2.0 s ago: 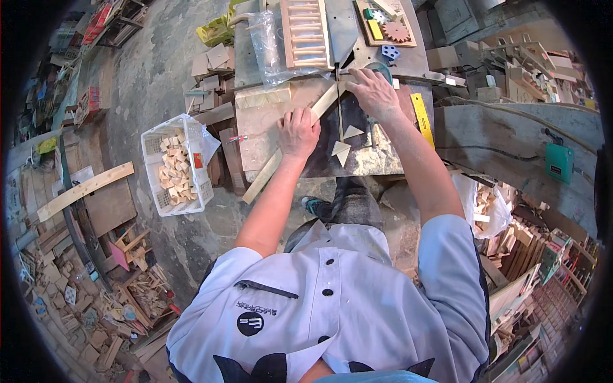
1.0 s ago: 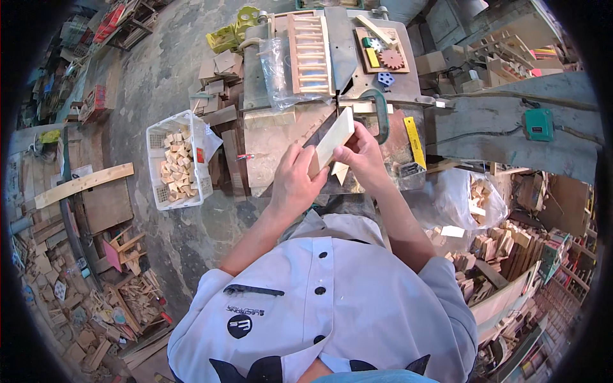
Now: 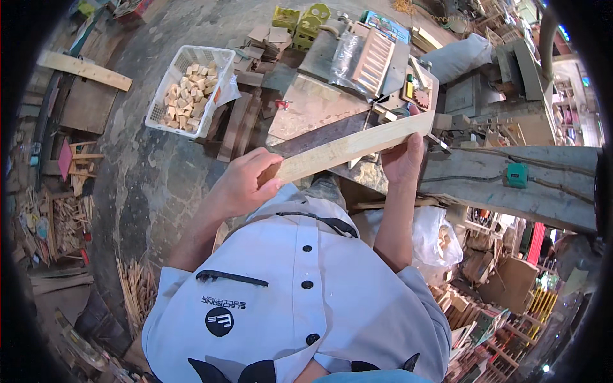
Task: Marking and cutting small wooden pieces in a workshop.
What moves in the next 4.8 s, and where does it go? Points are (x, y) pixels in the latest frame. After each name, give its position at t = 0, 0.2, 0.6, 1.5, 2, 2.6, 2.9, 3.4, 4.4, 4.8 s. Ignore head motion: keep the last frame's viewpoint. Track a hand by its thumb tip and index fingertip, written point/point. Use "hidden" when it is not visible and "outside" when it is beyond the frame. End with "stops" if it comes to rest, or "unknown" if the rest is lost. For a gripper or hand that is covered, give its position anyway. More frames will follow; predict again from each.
long pale wooden strip: (340, 151) (328, 154) (320, 146) (322, 135) (326, 131) (321, 133) (322, 131) (329, 115) (329, 109) (323, 124)
sliding saw table with green clamp: (330, 129) (330, 129) (330, 129) (330, 129) (330, 129) (346, 140) (344, 140) (347, 127) (345, 124) (342, 138)
left hand: (276, 181)/(278, 160) (271, 185)/(275, 173) (305, 172)/(301, 145) (304, 152)/(306, 138) (331, 139)/(334, 124) (333, 139)/(334, 125) (333, 138)/(334, 124) (339, 122)/(341, 108) (340, 115)/(341, 104) (337, 129)/(337, 117)
right hand: (416, 135)/(410, 112) (402, 124)/(398, 113) (378, 117)/(377, 123) (354, 129)/(356, 132) (356, 128)/(356, 132) (380, 130)/(374, 120) (381, 127)/(374, 119) (386, 114)/(378, 105) (387, 109)/(378, 100) (381, 120)/(375, 113)

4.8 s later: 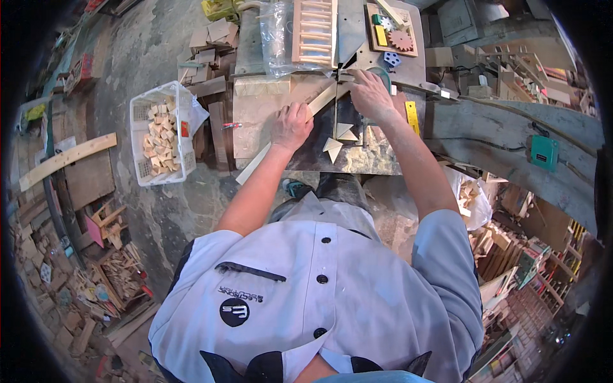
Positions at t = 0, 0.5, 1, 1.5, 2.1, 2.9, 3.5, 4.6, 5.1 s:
ballpoint pen: hidden hidden hidden hidden hidden hidden hidden (438, 141) (423, 152)
yellow try square: (413, 118) (413, 118) (413, 118) (413, 118) (413, 118) (413, 118) (413, 118) (411, 130) (409, 155)
small triangular wood piece: (348, 135) (340, 138) (320, 139) (146, 161) hidden hidden hidden hidden hidden
small triangular wood piece: (332, 148) (333, 148) (232, 151) hidden hidden hidden hidden hidden hidden
left hand: (309, 121)/(304, 108) (342, 161)/(335, 146) (243, 148)/(230, 140) (203, 170)/(199, 171) (253, 89)/(245, 89) (237, 214)/(238, 218) (265, 200)/(261, 196) (404, 138)/(408, 122) (394, 146)/(395, 126)
right hand: (355, 94)/(346, 86) (351, 144)/(338, 123) (343, 135)/(329, 123) (187, 142)/(194, 112) (289, 96)/(290, 95) (294, 183)/(292, 176) (337, 226)/(323, 206) (451, 114)/(443, 110) (436, 140)/(428, 137)

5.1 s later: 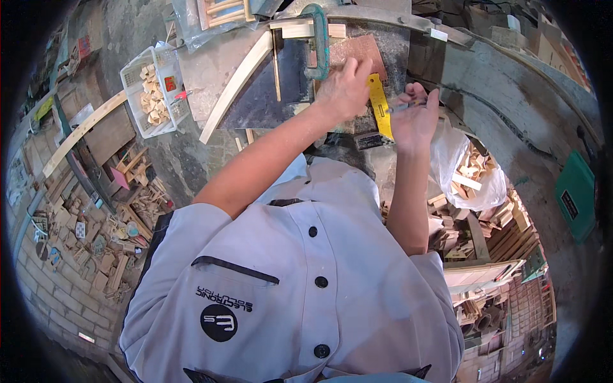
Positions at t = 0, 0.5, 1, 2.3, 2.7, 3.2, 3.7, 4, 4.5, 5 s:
long pale wooden strip: (233, 84) (233, 84) (233, 84) (233, 84) (233, 84) (233, 84) (233, 84) (239, 84) (242, 84) (254, 95)
ballpoint pen: (410, 103) (406, 60) (403, 57) (409, 80) (339, 113) (230, 182) (193, 301) (192, 286) (172, 255) (172, 255)
left hand: (368, 93)/(370, 67) (359, 87)/(364, 64) (357, 90)/(364, 72) (364, 101)/(361, 85) (329, 132)/(339, 102) (240, 147)/(234, 124) (234, 142)/(235, 137) (228, 120)/(228, 115) (252, 91)/(239, 78) (252, 114)/(243, 93)
right hand: (434, 92)/(419, 86) (417, 55)/(407, 52) (374, 50)/(381, 45) (375, 81)/(379, 78) (322, 140)/(324, 130) (226, 187)/(229, 178) (192, 294)/(184, 292) (193, 281)/(186, 278) (203, 137)/(203, 126) (275, 53)/(296, 54)

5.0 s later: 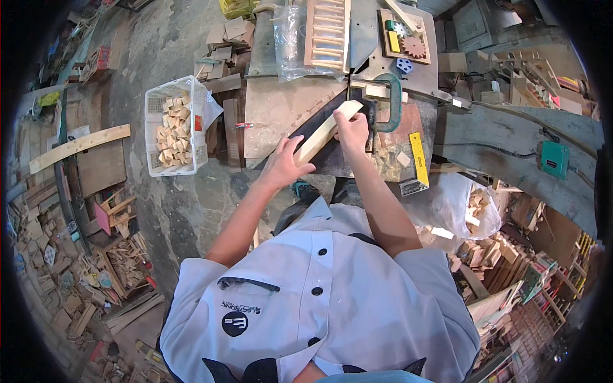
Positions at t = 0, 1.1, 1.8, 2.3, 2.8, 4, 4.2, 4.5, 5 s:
long pale wooden strip: (314, 144) (311, 123) (306, 124) (307, 111) (307, 98) (308, 129) (302, 156) (301, 144) (306, 128)
sliding saw table with green clamp: (330, 129) (330, 129) (331, 129) (330, 115) (331, 103) (332, 130) stops
left hand: (309, 161)/(301, 141) (314, 127)/(325, 112) (317, 126)/(327, 111) unknown
right hand: (335, 111)/(348, 116) (340, 105)/(347, 107) (369, 101)/(362, 93) (371, 86)/(362, 79) (374, 73)/(364, 67) (353, 138)/(348, 120) (346, 131)/(342, 110) (346, 124)/(345, 106) (341, 118)/(345, 101)

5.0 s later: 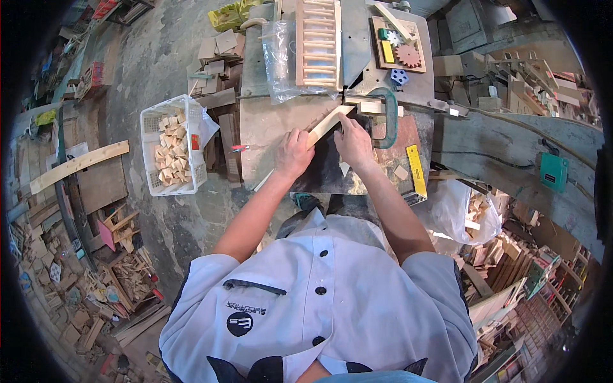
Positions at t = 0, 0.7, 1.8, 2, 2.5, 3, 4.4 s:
long pale wooden strip: (303, 145) (306, 141) (305, 144) (304, 141) (304, 127) (302, 111) (312, 158)
sliding saw table with green clamp: (329, 146) (328, 146) (327, 145) (327, 143) (325, 130) (326, 115) (328, 151)
left hand: (312, 148)/(306, 138) (318, 143)/(313, 132) (322, 137)/(318, 121) (323, 135)/(319, 120) (323, 119)/(318, 106) (323, 103)/(319, 93) (322, 165)/(318, 143)
right hand: (337, 132)/(341, 115) (364, 120)/(355, 109) (366, 116)/(354, 107) (367, 113)/(354, 104) (368, 98)/(355, 90) (369, 83)/(354, 76) (351, 145)/(347, 127)

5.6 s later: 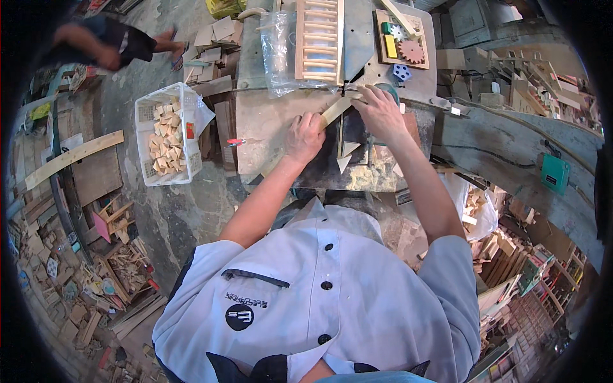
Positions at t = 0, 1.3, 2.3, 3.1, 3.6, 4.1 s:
long pale wooden strip: (306, 133) (305, 102) (305, 129) (318, 175) (443, 235) (455, 206)
sliding saw table with green clamp: (326, 142) (327, 111) (327, 131) stops
left hand: (321, 130)/(318, 119) (324, 98)/(319, 84) (321, 121)/(316, 109) (298, 138)/(307, 143) (324, 182)/(323, 182) (327, 177)/(325, 177)
right hand: (365, 110)/(356, 99) (370, 75)/(357, 68) (364, 100)/(358, 93) (317, 191)/(318, 176) (441, 239)/(439, 230) (448, 202)/(448, 202)

